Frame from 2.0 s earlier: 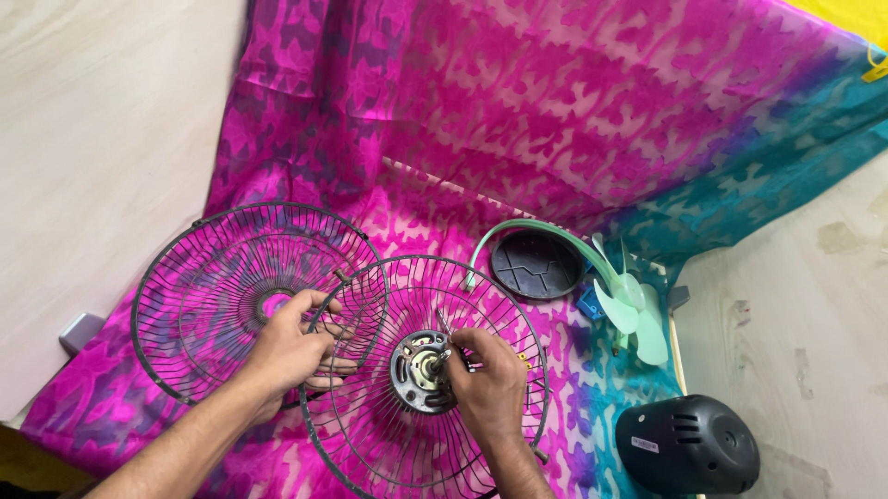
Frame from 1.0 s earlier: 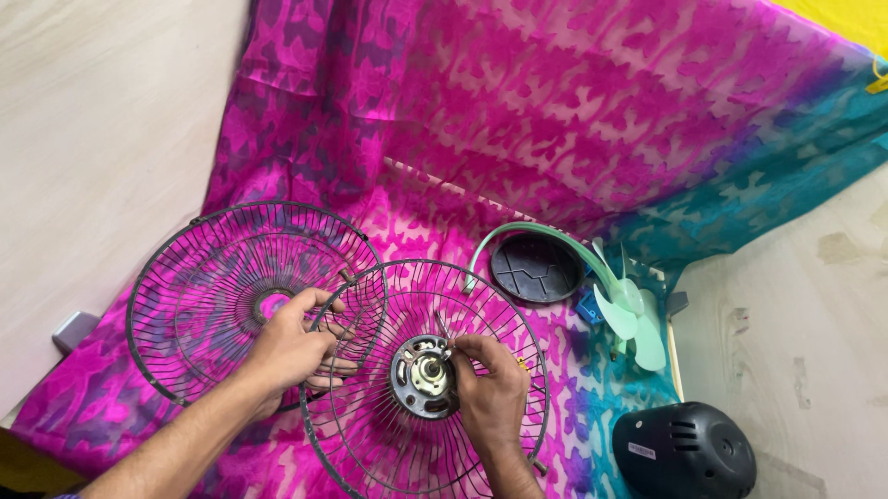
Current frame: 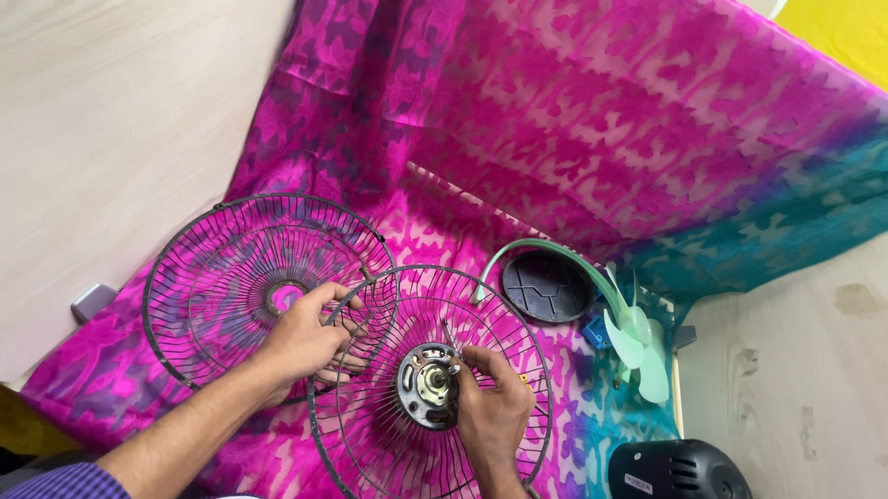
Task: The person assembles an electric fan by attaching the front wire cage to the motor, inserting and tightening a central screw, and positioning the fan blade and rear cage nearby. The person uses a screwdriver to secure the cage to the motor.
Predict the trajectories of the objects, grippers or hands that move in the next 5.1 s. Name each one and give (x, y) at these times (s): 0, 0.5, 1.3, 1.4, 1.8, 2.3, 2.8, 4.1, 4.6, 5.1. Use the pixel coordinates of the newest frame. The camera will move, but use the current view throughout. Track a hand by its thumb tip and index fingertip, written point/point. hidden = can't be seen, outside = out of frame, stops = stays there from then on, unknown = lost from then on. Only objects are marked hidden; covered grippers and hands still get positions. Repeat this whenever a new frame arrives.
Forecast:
wire fan cage with slotted mounting plate: (431, 388) (431, 391) (425, 383) (425, 383) (424, 381) (424, 378) (420, 380) (406, 273) (380, 234) (344, 227)
metal fan motor: (430, 387) (430, 387) (430, 387) (430, 387) (430, 387) (430, 387) (430, 387) (430, 387) (428, 387) (480, 401)
long metal screw: (454, 365) (455, 368) (450, 360) (449, 359) (483, 345) (554, 408) (541, 409) stops
left hand: (344, 334)/(358, 306) (347, 336)/(358, 309) (347, 324)/(353, 303) (345, 321)/(350, 302) (345, 320)/(345, 304) (344, 305)/(342, 297) (346, 299)/(349, 306) (293, 241)/(310, 251) (259, 225)/(278, 236) (222, 236)/(239, 241)
right hand: (458, 362)/(467, 348) (459, 363)/(466, 349) (460, 361)/(459, 341) (460, 356)/(462, 338) (494, 335)/(504, 320) (576, 385)/(587, 380) (547, 412)/(557, 404) (470, 377)/(467, 359) (409, 430)/(434, 341) (446, 426)/(501, 362)

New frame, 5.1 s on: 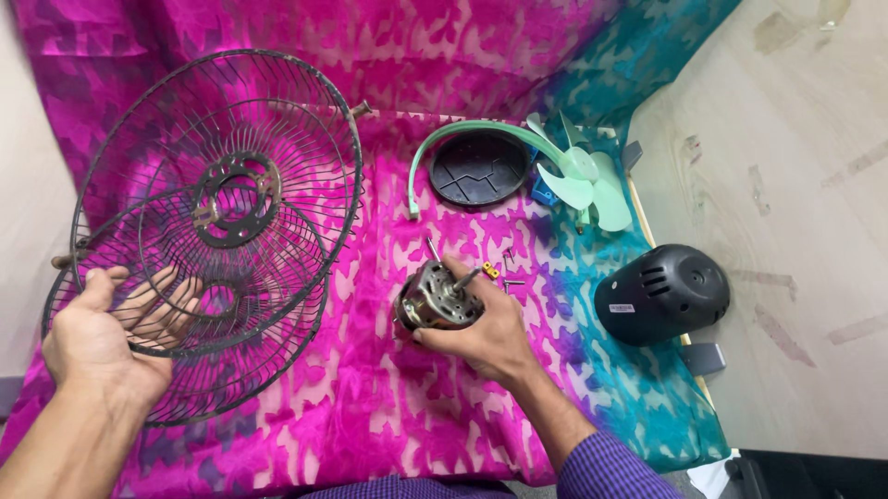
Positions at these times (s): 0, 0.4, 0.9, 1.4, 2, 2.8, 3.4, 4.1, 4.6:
wire fan cage with slotted mounting plate: (229, 201) (246, 211) (254, 220) (285, 227) (297, 234) (281, 216) (332, 247) (382, 292) (383, 298)
metal fan motor: (438, 301) (419, 281) (398, 283) (398, 288) (398, 288) (391, 290) (385, 311) (389, 301) (389, 301)
left hand: (92, 271)/(118, 267) (97, 275)/(122, 274) (105, 271)/(130, 275) (136, 265)/(158, 267) (143, 265)/(169, 266) (115, 242)/(142, 244) (164, 231)/(193, 235) (252, 248)/(272, 254) (301, 283)/(284, 260)
right hand: (420, 338)/(449, 258) (402, 319)/(428, 238) (403, 314)/(420, 241) (383, 349)/(383, 334) (399, 341)/(396, 329) (392, 275)/(397, 272) (390, 294)/(389, 274) (518, 238)/(482, 261) (511, 235)/(510, 256)

